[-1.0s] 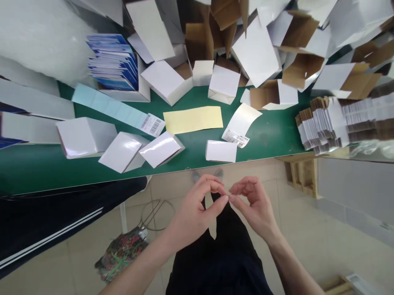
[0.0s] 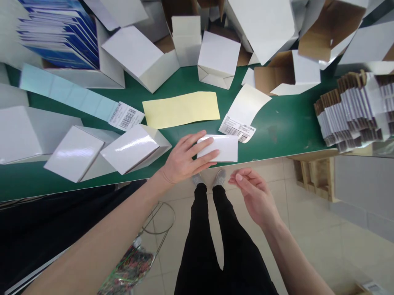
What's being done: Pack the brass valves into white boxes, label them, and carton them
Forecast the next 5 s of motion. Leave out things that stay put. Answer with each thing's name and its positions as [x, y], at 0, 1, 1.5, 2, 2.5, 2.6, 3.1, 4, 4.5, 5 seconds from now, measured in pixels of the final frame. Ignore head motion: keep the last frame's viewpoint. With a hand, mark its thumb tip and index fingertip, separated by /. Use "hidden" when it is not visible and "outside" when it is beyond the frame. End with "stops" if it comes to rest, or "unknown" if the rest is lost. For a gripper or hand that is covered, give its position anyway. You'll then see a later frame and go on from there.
yellow sticker backing sheet: [182, 110] [182, 110] [182, 110] [182, 110] [182, 110] [182, 110] [182, 110] [182, 110] [171, 108] [193, 108]
small closed white box: [217, 148] [220, 141] [221, 142] [219, 141] [219, 141] [220, 142] [220, 141] [269, 139] stops
small closed white box: [135, 148] [135, 148] [135, 148] [135, 148] [135, 148] [135, 148] [135, 148] [168, 152] [175, 154] [139, 144]
clear round seal sticker: [228, 188] [223, 157] [223, 158] [226, 156] hidden hidden hidden hidden hidden hidden
left hand: [211, 164]/[220, 155] [216, 160]/[221, 150] [215, 159]/[223, 153] [216, 159]/[225, 152] [220, 159]/[227, 150] [219, 158]/[227, 151] [223, 156]/[226, 150] [168, 164]/[169, 143] [168, 173]/[156, 152] [160, 127]/[109, 71]
right hand: [238, 176]/[238, 177] [227, 156]/[227, 160] [227, 157]/[226, 160] [234, 156]/[229, 151] [232, 155]/[229, 151] [232, 155]/[229, 151] [234, 155]/[229, 150] [241, 147]/[238, 133] [194, 108]/[189, 108] [221, 101]/[202, 71]

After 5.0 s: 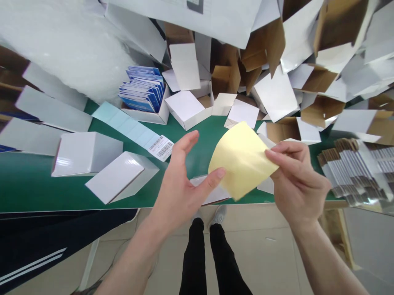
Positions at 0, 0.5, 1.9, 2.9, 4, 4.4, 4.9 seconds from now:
yellow sticker backing sheet: [242, 161] [233, 208] [236, 220] [215, 145] stops
clear round seal sticker: hidden hidden hidden [219, 217] [214, 208] [212, 208] [212, 206]
left hand: [218, 172]/[201, 136] [224, 191]/[207, 172] [235, 222]/[251, 217] [209, 226]/[211, 219] [214, 204]/[211, 189] stops
right hand: [268, 162]/[270, 153] [261, 226]/[269, 173] [250, 224]/[247, 212] [228, 217]/[227, 204] [218, 206]/[220, 208] [217, 204]/[219, 207] [216, 202]/[217, 209]

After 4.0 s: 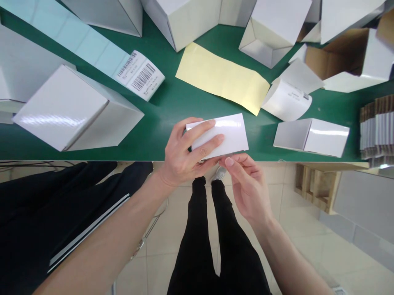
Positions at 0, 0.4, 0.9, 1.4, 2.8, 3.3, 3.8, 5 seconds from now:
yellow sticker backing sheet: [222, 78] [222, 78] [222, 78] [222, 78] [222, 78] [222, 78] [222, 78] [310, 23]
small closed white box: [313, 137] [313, 137] [313, 137] [313, 137] [333, 137] outside stops
small closed white box: [217, 137] [216, 137] [214, 135] [214, 133] [301, 133] hidden hidden hidden
small closed white box: [75, 109] [75, 109] [75, 109] [75, 109] [75, 109] [92, 103] [214, 137] hidden
left hand: [220, 159]/[216, 141] [220, 159]/[217, 142] [220, 159]/[221, 139] [217, 159]/[223, 141] [290, 156]/[299, 124] [115, 126]/[39, 63] [220, 153]/[231, 116] [251, 89]/[261, 66]
right hand: [228, 160]/[230, 163] [227, 157]/[228, 162] [225, 155]/[226, 164] [235, 166]/[232, 160] [325, 153]/[336, 129] [282, 154]/[295, 112] [289, 103]/[290, 73] [306, 80]/outside

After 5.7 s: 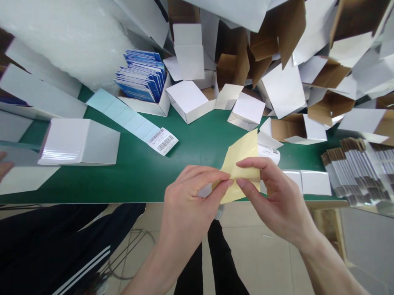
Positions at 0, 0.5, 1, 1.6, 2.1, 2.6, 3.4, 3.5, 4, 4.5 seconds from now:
yellow sticker backing sheet: [239, 166] [230, 165] [212, 125] stops
small closed white box: [205, 190] [205, 190] [205, 190] [212, 186] [220, 153] stops
left hand: [228, 181]/[230, 179] [220, 191]/[230, 188] [194, 193]/[198, 192] [212, 200]/[219, 183] [218, 168]/[223, 160] [218, 166]/[220, 159] [216, 167]/[224, 160] [216, 167]/[224, 159] [216, 169]/[225, 159] [219, 168]/[224, 160]
right hand: [241, 182]/[240, 166] [240, 169]/[237, 157] [238, 159]/[241, 148] [247, 198]/[245, 201] [234, 169]/[232, 172] [226, 165]/[224, 168] [225, 164]/[222, 167] [225, 164]/[221, 168] [222, 166]/[220, 167] [226, 170]/[225, 172]

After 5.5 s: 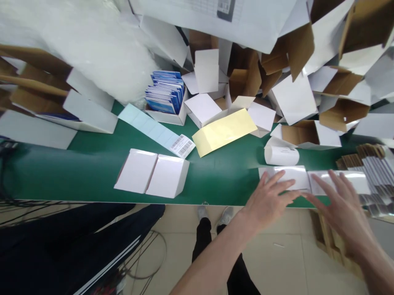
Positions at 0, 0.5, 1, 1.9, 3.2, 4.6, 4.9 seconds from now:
yellow sticker backing sheet: [224, 131] [224, 132] [248, 159] [257, 179] [243, 182] [239, 140] [239, 140]
small closed white box: [167, 176] [169, 178] [192, 192] [242, 162] [242, 162] [232, 172] [228, 173]
left hand: [288, 201]/[298, 195] [187, 192]/[176, 158] [202, 198]/[194, 168] [251, 198]/[259, 182] [239, 211]/[248, 209] [226, 185]/[234, 169] [220, 189]/[223, 181]
right hand: [310, 194]/[315, 175] [222, 140]/[225, 142] [263, 164]/[258, 158] [265, 203]/[267, 197] [253, 211]/[246, 203] [238, 184]/[234, 177] [233, 190]/[230, 182]

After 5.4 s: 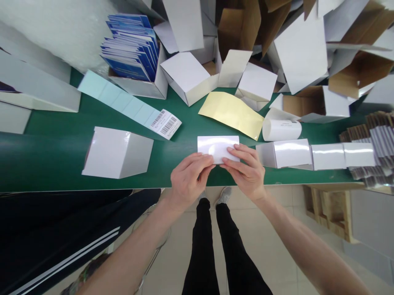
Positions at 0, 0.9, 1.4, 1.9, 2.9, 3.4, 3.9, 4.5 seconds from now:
left hand: [211, 168]/[213, 161] [216, 168]/[219, 166] [217, 166]/[220, 165] [218, 165]/[220, 165] [212, 172]/[219, 162] [214, 171]/[217, 159] [212, 172]/[217, 160] [215, 167]/[219, 162]
right hand: [225, 166]/[222, 160] [225, 166]/[224, 162] [224, 167]/[225, 161] [225, 167]/[225, 160] [226, 167]/[225, 159] [229, 169]/[223, 161] [224, 167]/[217, 164] [233, 170]/[224, 161]

